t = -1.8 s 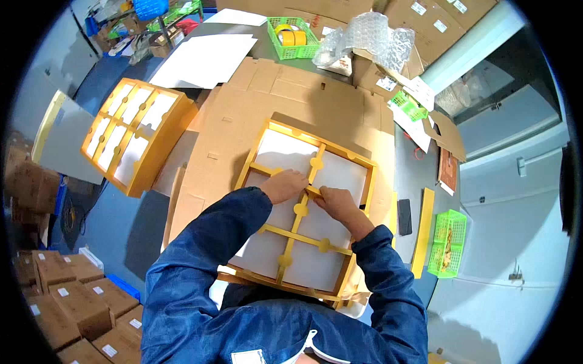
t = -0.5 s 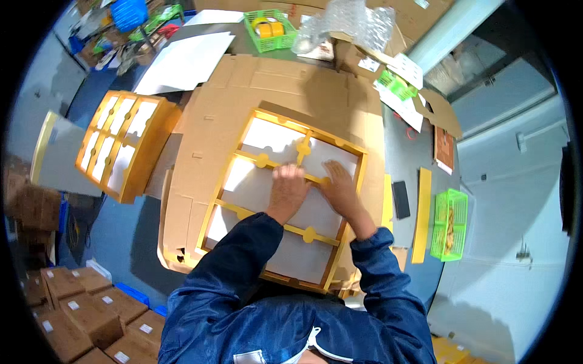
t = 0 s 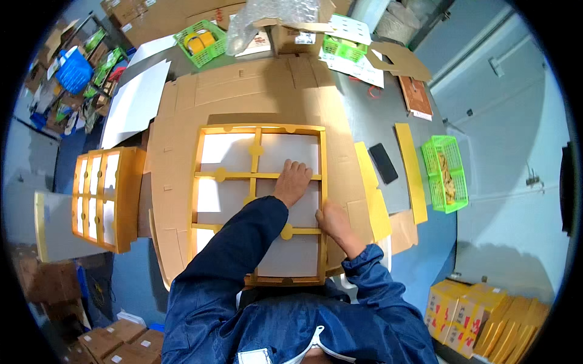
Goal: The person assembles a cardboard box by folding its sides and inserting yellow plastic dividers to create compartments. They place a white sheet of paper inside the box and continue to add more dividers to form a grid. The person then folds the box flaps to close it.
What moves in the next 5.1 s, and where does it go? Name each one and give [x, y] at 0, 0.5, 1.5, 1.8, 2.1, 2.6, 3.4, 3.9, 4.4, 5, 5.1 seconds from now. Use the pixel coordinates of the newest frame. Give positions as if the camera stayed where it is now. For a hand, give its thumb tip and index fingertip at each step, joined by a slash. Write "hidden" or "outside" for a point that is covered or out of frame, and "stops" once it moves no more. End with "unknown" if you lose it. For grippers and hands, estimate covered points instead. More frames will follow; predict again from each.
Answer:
yellow six-compartment tray: [258, 202] [273, 193] [289, 186] [288, 186] [290, 187] [286, 188] [287, 181] [233, 179] [80, 195] [90, 194] [89, 195]
brown and yellow folding cardboard box: [251, 164] [251, 164] [251, 164] [251, 164] [251, 164] [251, 164] [251, 164] [251, 164] [255, 168] [264, 169] [262, 165]
left hand: [305, 176]/[305, 175] [315, 169]/[314, 156] [229, 195]/[218, 181] [228, 195]/[216, 181] [230, 195]/[218, 181] [230, 195]/[217, 181] [250, 235]/[244, 228] [203, 260]/[205, 244] [88, 249]/[93, 242] [94, 225]/[90, 229] [120, 206]/[110, 203]
right hand: [318, 209]/[325, 208] [337, 181]/[340, 180] [292, 221]/[305, 221] [295, 215]/[309, 210] [290, 196]/[301, 186] [298, 197]/[308, 187] [360, 220]/[372, 206] [369, 208]/[362, 196] [352, 209]/[354, 203] [363, 178]/[370, 168] [358, 168]/[367, 159]

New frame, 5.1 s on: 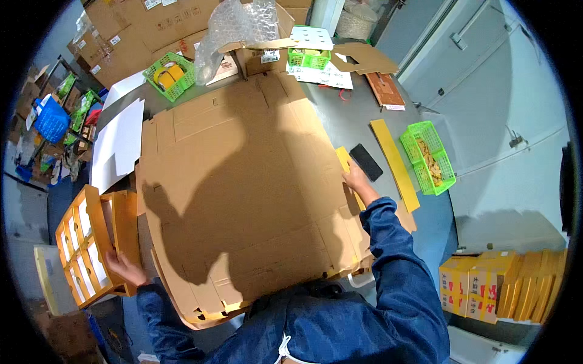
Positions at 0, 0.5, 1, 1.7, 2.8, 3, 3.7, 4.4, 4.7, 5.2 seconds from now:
brown and yellow folding cardboard box: [250, 187] [247, 191] [248, 179] [244, 182] [246, 162] [248, 163] [271, 173] [240, 191] [242, 191] [239, 197]
small cardboard scrap: hidden [309, 176] [327, 175] [307, 139] [304, 153] [300, 149] hidden hidden hidden hidden
small cardboard scrap: hidden hidden hidden [316, 97] [314, 89] [314, 94] [419, 156] hidden hidden hidden
left hand: [123, 252]/[112, 250] [317, 180]/[312, 170] [327, 176]/[321, 174] [310, 139]/[307, 135] [301, 151]/[297, 145] [298, 150]/[295, 142] [332, 176]/[326, 157] [172, 242]/[157, 247] [175, 233]/[157, 234] [162, 234]/[152, 238]
right hand: [342, 172]/[349, 161] [335, 168]/[336, 164] [327, 171]/[325, 172] [311, 138]/[308, 134] [315, 91]/[314, 91] [313, 102]/[313, 100] [415, 159]/[418, 158] [328, 179]/[338, 171] stops

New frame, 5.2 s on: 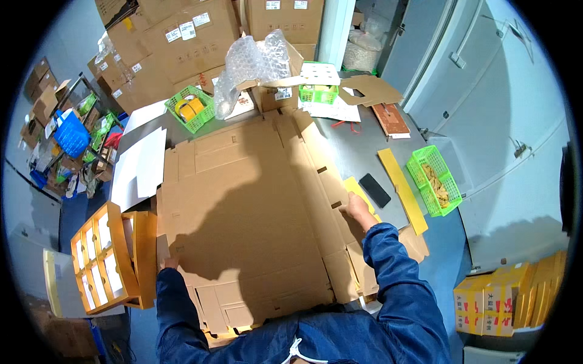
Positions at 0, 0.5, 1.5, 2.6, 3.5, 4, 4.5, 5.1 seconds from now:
brown and yellow folding cardboard box: [257, 223] [257, 226] [260, 226] [252, 221] [257, 221] [248, 217] [242, 219] [248, 214]
left hand: [179, 255]/[168, 258] [176, 256]/[174, 256] [204, 243]/[192, 236] [221, 294]/[221, 289] [253, 278]/[248, 274] [261, 280]/[257, 274] [263, 279]/[256, 268] [271, 276]/[265, 269]
right hand: [339, 209]/[349, 199] [337, 201]/[341, 188] [310, 207]/[319, 190] [341, 261]/[330, 257] [313, 246]/[315, 239] [295, 268]/[291, 262] [309, 261]/[300, 257] [303, 261]/[303, 256]

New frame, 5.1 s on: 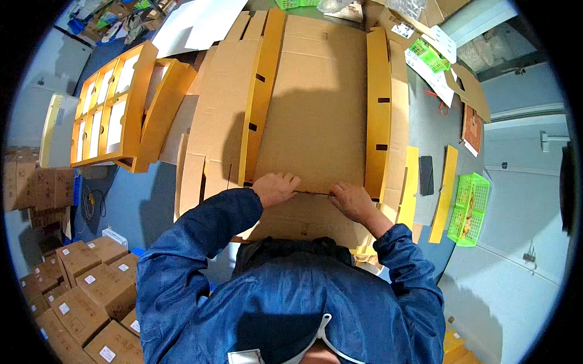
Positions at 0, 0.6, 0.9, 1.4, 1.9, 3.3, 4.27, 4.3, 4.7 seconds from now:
brown and yellow folding cardboard box: [317, 118] [314, 119] [315, 121] [315, 123] [320, 123] [316, 134] [316, 141] [315, 139] [314, 135]
left hand: [293, 193]/[291, 183] [296, 193]/[291, 183] [298, 194]/[294, 180] [317, 193]/[325, 185] [318, 194]/[326, 187] [260, 214]/[269, 198] [262, 207]/[265, 204] [262, 207]/[266, 204] [265, 208]/[276, 201]
right hand: [334, 197]/[336, 192] [335, 206]/[332, 198] [332, 197]/[331, 187] [337, 223]/[338, 200] [328, 243]/[326, 225] [362, 218]/[360, 205] [296, 219]/[288, 204] [287, 219]/[279, 206] [273, 215]/[271, 203]

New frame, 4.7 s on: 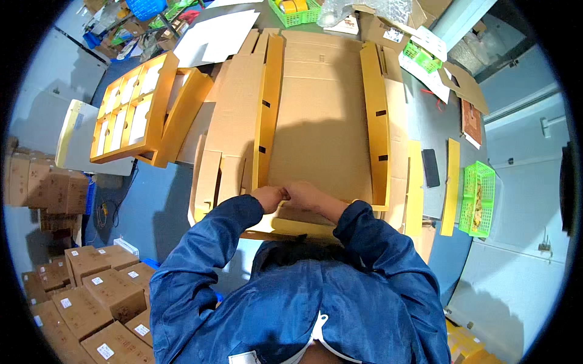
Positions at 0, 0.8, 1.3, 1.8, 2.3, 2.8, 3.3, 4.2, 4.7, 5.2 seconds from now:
brown and yellow folding cardboard box: [321, 132] [314, 145] [326, 142] [351, 144] [364, 152] [356, 145] [357, 142] [356, 143] [347, 164] [339, 137]
left hand: [277, 203]/[287, 197] [295, 220]/[298, 204] [240, 199]/[237, 186] [244, 160]/[255, 145] [293, 189]/[295, 187] [306, 185]/[305, 179] [334, 191]/[331, 184] [346, 192]/[348, 187] [334, 223]/[332, 225] [296, 215]/[300, 190]
right hand: [285, 207]/[283, 196] [378, 207]/[372, 194] [358, 197]/[355, 190] [383, 231]/[384, 230] [381, 221]/[383, 219] [356, 202]/[360, 198] [356, 202]/[361, 199] [335, 247]/[329, 230] [350, 231]/[354, 227] [358, 180]/[360, 181]

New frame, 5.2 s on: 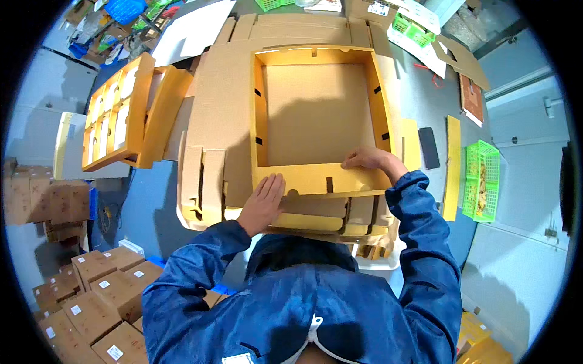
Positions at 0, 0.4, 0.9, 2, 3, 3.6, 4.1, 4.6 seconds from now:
brown and yellow folding cardboard box: [321, 120] [320, 121] [318, 124] [305, 139] [309, 157] [323, 165] [325, 159] [329, 162]
left hand: [281, 207]/[281, 181] [279, 198]/[283, 177] [270, 196]/[272, 194] [222, 159]/[202, 145] [302, 196]/[301, 170] [232, 136]/[227, 124] [210, 71]/[209, 76] [201, 60]/[204, 64]
right hand: [346, 164]/[349, 165] [378, 191]/[377, 172] [379, 188]/[379, 186] [365, 188]/[383, 166] [383, 198]/[391, 178] [395, 196]/[408, 177] [308, 145]/[313, 126] [308, 152]/[315, 132]

